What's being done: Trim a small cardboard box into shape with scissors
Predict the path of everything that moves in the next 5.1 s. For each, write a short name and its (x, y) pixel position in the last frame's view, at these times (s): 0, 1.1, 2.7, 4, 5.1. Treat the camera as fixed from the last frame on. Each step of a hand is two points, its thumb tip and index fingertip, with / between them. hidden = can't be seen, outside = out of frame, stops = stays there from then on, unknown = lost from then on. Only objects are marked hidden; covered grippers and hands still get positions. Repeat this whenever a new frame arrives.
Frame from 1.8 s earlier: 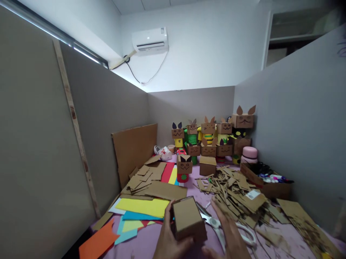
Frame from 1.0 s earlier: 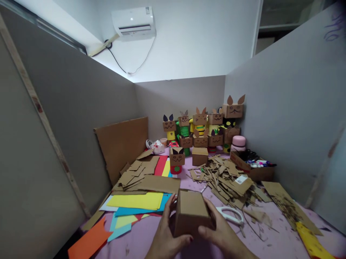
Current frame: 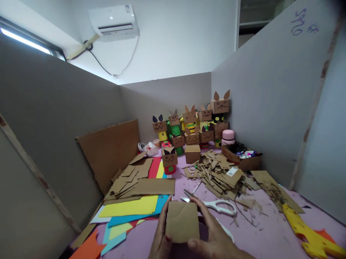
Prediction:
small cardboard box: (183, 222) (186, 225) (170, 220) (161, 200) (168, 206)
white-handled scissors: (210, 205) (210, 205) (202, 205) (203, 202) (203, 202)
left hand: (165, 234)/(169, 200) (178, 225)/(172, 198) (154, 218)/(173, 215) (153, 198)/(161, 188) (166, 205)/(166, 198)
right hand: (191, 249)/(189, 199) (189, 255)/(192, 204) (192, 215)/(191, 201) (272, 256)/(259, 231) (258, 185)/(248, 182)

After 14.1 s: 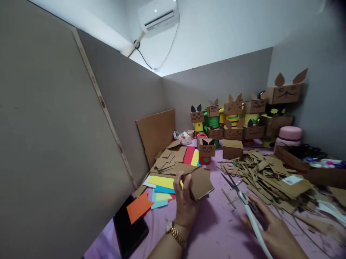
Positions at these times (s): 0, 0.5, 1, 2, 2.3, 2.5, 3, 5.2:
small cardboard box: (198, 183) (226, 202) (237, 215) (199, 184) (199, 182) (202, 183) (208, 185) hidden
white-handled scissors: (244, 199) (261, 195) (260, 195) (235, 203) (230, 206) stops
left hand: (199, 191)/(191, 176) (224, 216)/(240, 218) (239, 236)/(256, 241) (196, 181)/(195, 177) (197, 181)/(197, 177) (203, 185)/(196, 174) (211, 190)/(197, 172) unknown
right hand: (241, 214)/(242, 195) (252, 200)/(256, 188) (252, 200)/(256, 188) (236, 227)/(230, 200) (236, 230)/(227, 201) (238, 233)/(227, 201) (237, 231)/(227, 204) (253, 228)/(232, 202)

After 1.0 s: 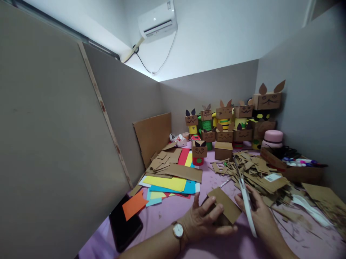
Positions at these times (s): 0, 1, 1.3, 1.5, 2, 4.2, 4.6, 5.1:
small cardboard box: (222, 209) (191, 183) (191, 181) (193, 181) (198, 183) hidden (201, 184) (190, 177)
white-handled scissors: (244, 191) (221, 199) (217, 202) (216, 203) (216, 202) (218, 201) (221, 200) (232, 191)
left hand: (223, 227)/(236, 230) (187, 180)/(187, 177) (188, 180)/(189, 177) (193, 183)/(188, 174) (199, 186)/(189, 172) unknown
right hand: (236, 195)/(241, 186) (221, 220)/(218, 196) (221, 223)/(215, 198) (223, 225)/(215, 198) (222, 224)/(215, 200) (236, 220)/(219, 199) (243, 222)/(222, 197) (251, 214)/(231, 186)

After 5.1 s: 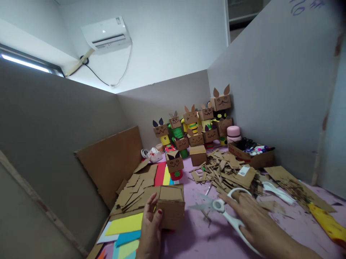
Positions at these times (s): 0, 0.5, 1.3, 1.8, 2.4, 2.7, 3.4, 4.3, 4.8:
small cardboard box: (170, 207) (181, 211) (175, 207) (171, 205) (167, 203) (165, 204) (165, 204) (162, 203) (160, 203)
white-handled scissors: (218, 206) (212, 221) (213, 210) (214, 206) (215, 201) (214, 209) (219, 211) (216, 218) (213, 206)
left hand: (162, 207)/(157, 194) (174, 217)/(167, 197) (171, 210)/(158, 196) unknown
right hand: (243, 228)/(216, 199) (242, 247)/(210, 214) (223, 228)/(211, 203) (228, 220)/(208, 219) (229, 225)/(218, 198) (231, 220)/(221, 208) (229, 234)/(234, 228) (240, 237)/(228, 226) (235, 226)/(216, 201)

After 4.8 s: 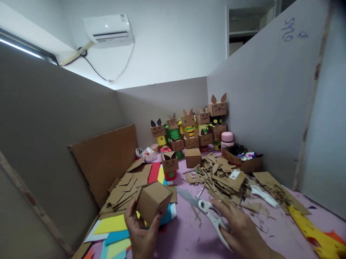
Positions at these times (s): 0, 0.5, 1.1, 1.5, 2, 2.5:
small cardboard box: (155, 202) (152, 202) (153, 204) (168, 207) (198, 215) (188, 233)
white-handled scissors: (205, 207) (203, 212) (202, 212) (201, 212) (212, 206) (205, 212)
left hand: (157, 210)/(134, 201) (160, 211)/(134, 200) (162, 217)/(144, 217) (175, 224)/(168, 222) (173, 242)/(167, 218) (169, 214)/(173, 216)

